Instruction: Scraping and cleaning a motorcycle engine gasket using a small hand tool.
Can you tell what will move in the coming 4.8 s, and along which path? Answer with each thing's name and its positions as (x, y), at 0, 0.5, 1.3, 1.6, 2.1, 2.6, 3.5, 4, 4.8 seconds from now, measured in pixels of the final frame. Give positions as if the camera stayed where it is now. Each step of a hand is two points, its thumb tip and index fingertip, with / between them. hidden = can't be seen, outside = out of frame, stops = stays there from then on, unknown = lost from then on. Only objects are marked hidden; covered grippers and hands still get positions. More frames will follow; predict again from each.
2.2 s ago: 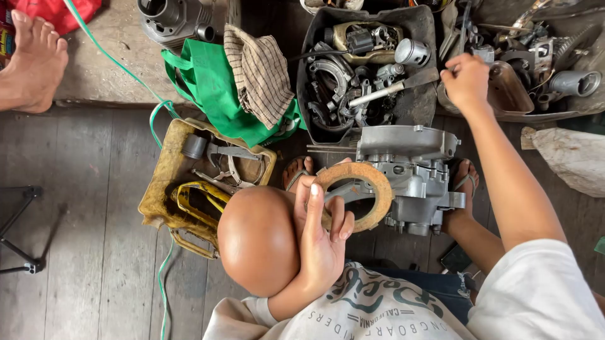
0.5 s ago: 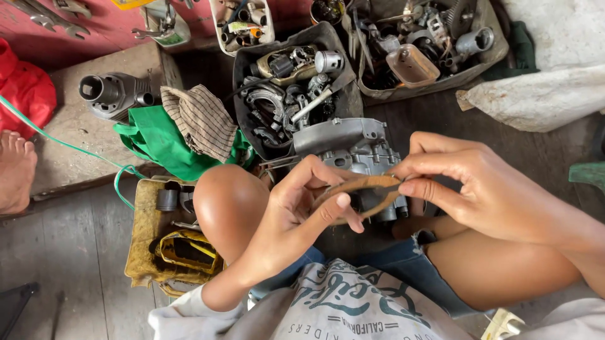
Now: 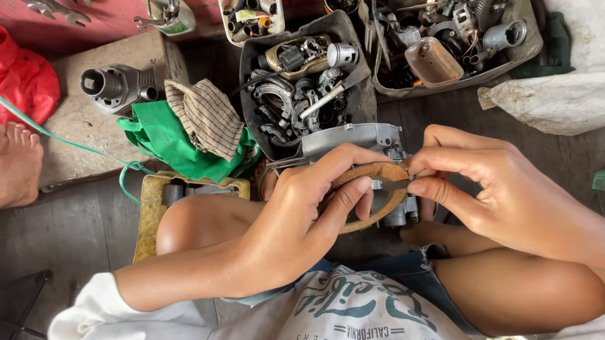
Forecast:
brown ring-shaped gasket plate: (364, 197) (370, 168) (361, 187) (359, 188) (365, 185) (363, 188) (394, 183) (389, 163) (404, 190)
small metal scraper blade: (395, 185) (395, 166) (385, 172) (382, 172) (387, 169) (385, 165) (417, 180) (394, 160) (390, 174)
left hand: (363, 180)/(395, 165) (385, 180)/(394, 126) (376, 181)/(377, 146) (376, 179)/(381, 143) (377, 172)/(378, 150) (376, 172)/(378, 150) (347, 167)/(359, 152) (334, 169)/(345, 151) (360, 228)/(370, 147)
right hand: (412, 183)/(418, 196) (413, 166)/(413, 168) (401, 175)/(399, 178) (398, 172)/(403, 180) (397, 170)/(410, 183) (395, 166)/(403, 178) (424, 184)/(438, 179) (407, 158)/(407, 161) (413, 189)/(403, 188)

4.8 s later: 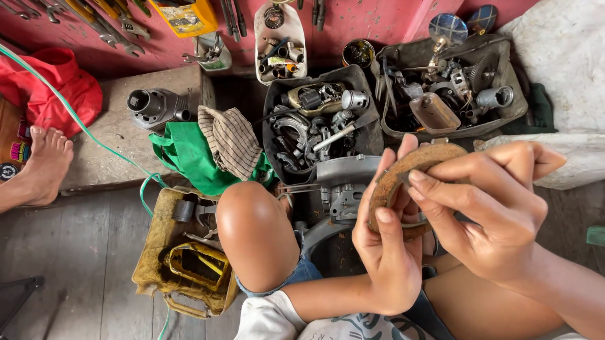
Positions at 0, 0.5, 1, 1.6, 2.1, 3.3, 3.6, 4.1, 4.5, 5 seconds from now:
brown ring-shaped gasket plate: (416, 188) (404, 205) (397, 189) (396, 182) (390, 184) (409, 204) (408, 204) (409, 204) (409, 196) (415, 192)
small metal scraper blade: (405, 178) (400, 206) (390, 190) (384, 185) (377, 183) (423, 203) (433, 215) (434, 203) (419, 195) (417, 173)
left hand: (381, 214)/(389, 156) (376, 226)/(395, 179) (374, 203)/(394, 163) (379, 188)/(397, 155) (375, 184)/(391, 150) (375, 206)/(414, 173) (370, 208)/(408, 180) (368, 210)/(399, 183) (393, 201)/(411, 158) (380, 179)/(407, 157)
right hand: (423, 189)/(415, 190) (412, 205)/(412, 213) (401, 194)/(405, 200) (396, 190)/(393, 195) (391, 185)/(387, 192) (434, 211)/(439, 205) (443, 223)/(450, 215) (444, 211)/(451, 203) (436, 201)/(434, 195) (435, 184)/(431, 174)

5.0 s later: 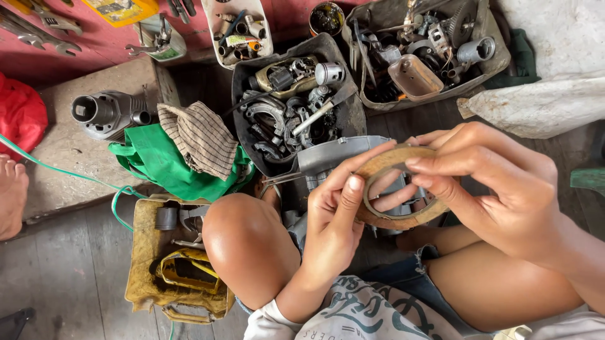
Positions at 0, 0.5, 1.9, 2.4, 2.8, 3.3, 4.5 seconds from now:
brown ring-shaped gasket plate: (402, 188) (393, 191) (387, 205) (387, 206) (385, 203) (386, 204) (394, 212)
small metal scraper blade: (402, 167) (402, 154) (378, 187) (370, 194) (366, 199) (366, 199) (392, 192)
left hand: (361, 180)/(389, 146) (382, 207)/(388, 148) (356, 223)/(378, 168) (366, 217)/(384, 171) (367, 211)/(385, 167) (367, 207)/(390, 164) (356, 224)/(375, 178)
right hand: (423, 178)/(418, 166) (417, 165)/(417, 154) (407, 194)/(393, 194) (389, 200)/(390, 205) (385, 202)/(381, 203) (389, 204)/(380, 201) (412, 205)/(406, 196)

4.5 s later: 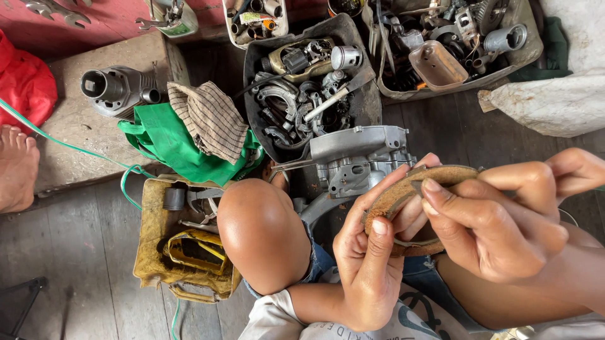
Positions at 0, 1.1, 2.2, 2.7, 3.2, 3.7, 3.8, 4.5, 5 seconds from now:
brown ring-shaped gasket plate: (422, 210) (424, 206) (425, 195) (417, 208) (417, 208) (420, 208) (419, 208) (419, 211) (424, 212)
small metal scraper blade: (418, 187) (399, 197) (405, 184) (390, 197) (400, 197) (395, 197) (392, 199) (385, 212) (414, 190)
left hand: (380, 220)/(401, 171) (397, 224)/(411, 162) (394, 213)/(410, 154) (397, 213)/(418, 166) (392, 215)/(421, 166) (394, 213)/(419, 165) (394, 213)/(418, 162) (391, 216)/(420, 169) (392, 225)/(411, 167)
right hand: (441, 202)/(432, 192) (423, 195)/(418, 207) (428, 189)/(424, 191) (412, 200)/(407, 205) (422, 205)/(415, 202) (412, 206)/(408, 203) (414, 208)/(407, 205) (416, 212)/(397, 210) (436, 198)/(427, 192)

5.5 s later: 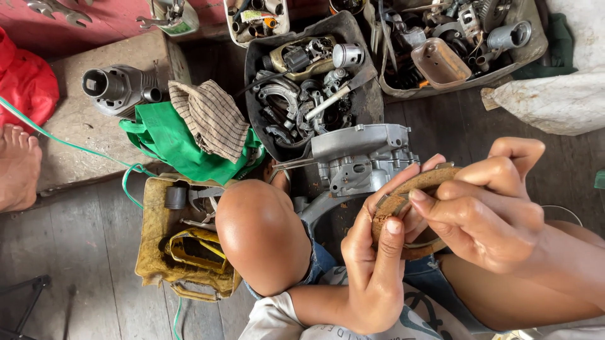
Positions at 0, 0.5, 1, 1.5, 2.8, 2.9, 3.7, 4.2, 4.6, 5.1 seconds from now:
brown ring-shaped gasket plate: (419, 212) (418, 209) (422, 211) (421, 209) (490, 203) (490, 193) (444, 197) (446, 222) (457, 227) (465, 234)
small metal scraper blade: (406, 196) (392, 206) (413, 188) (390, 209) (534, 171) (535, 161) (497, 184) (509, 207) (486, 225) (464, 221)
left hand: (392, 221)/(409, 170) (393, 215)/(413, 166) (390, 222)/(408, 172) (398, 213)/(418, 167) (481, 235)/(474, 178) (482, 230)/(475, 179) (407, 197)/(414, 153) (402, 222)/(415, 178) (415, 236)/(427, 192) (429, 247)/(450, 202)
right hand: (425, 204)/(419, 200) (410, 205)/(402, 210) (437, 195)/(425, 194) (422, 215)/(400, 214) (559, 187)/(547, 166) (555, 173)/(547, 158) (512, 198)/(512, 190) (529, 227)/(533, 214) (495, 237)/(510, 233) (478, 236)/(484, 228)

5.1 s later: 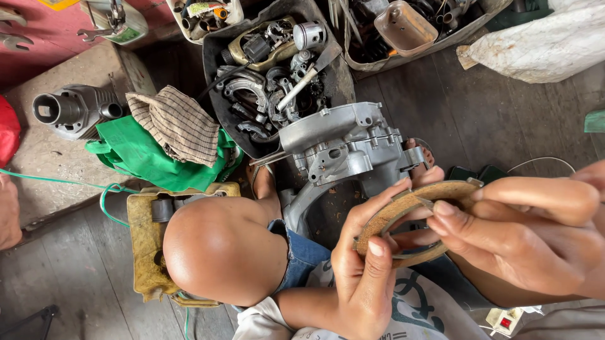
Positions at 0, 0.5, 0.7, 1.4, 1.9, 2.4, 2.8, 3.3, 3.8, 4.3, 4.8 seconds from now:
brown ring-shaped gasket plate: (418, 223) (402, 217) (397, 211) (392, 201) (385, 201) (378, 193) (373, 182) (375, 180) (368, 180) (378, 185) (387, 184)
small metal scraper blade: (426, 203) (382, 210) (373, 211) (379, 209) (370, 213) (357, 208) (351, 197) (353, 193) (343, 192) (356, 198) (359, 208)
left hand: (378, 245)/(404, 187) (352, 238)/(387, 177) (347, 239)/(373, 175) (347, 238)/(367, 172) (345, 234)/(367, 185) (346, 223)/(362, 182) (341, 208)/(354, 170) (341, 201)/(354, 165) (330, 202)/(344, 159) (338, 202)/(363, 152) (332, 223)/(367, 152)
right hand: (442, 216)/(447, 208) (423, 221)/(397, 209) (402, 228)/(397, 213) (398, 216)/(396, 201) (392, 212)/(385, 209) (370, 206)/(370, 210) (363, 197)/(368, 197) (367, 187)/(377, 202) (361, 184)/(367, 199) (382, 199)/(373, 189) (387, 216)/(381, 180)

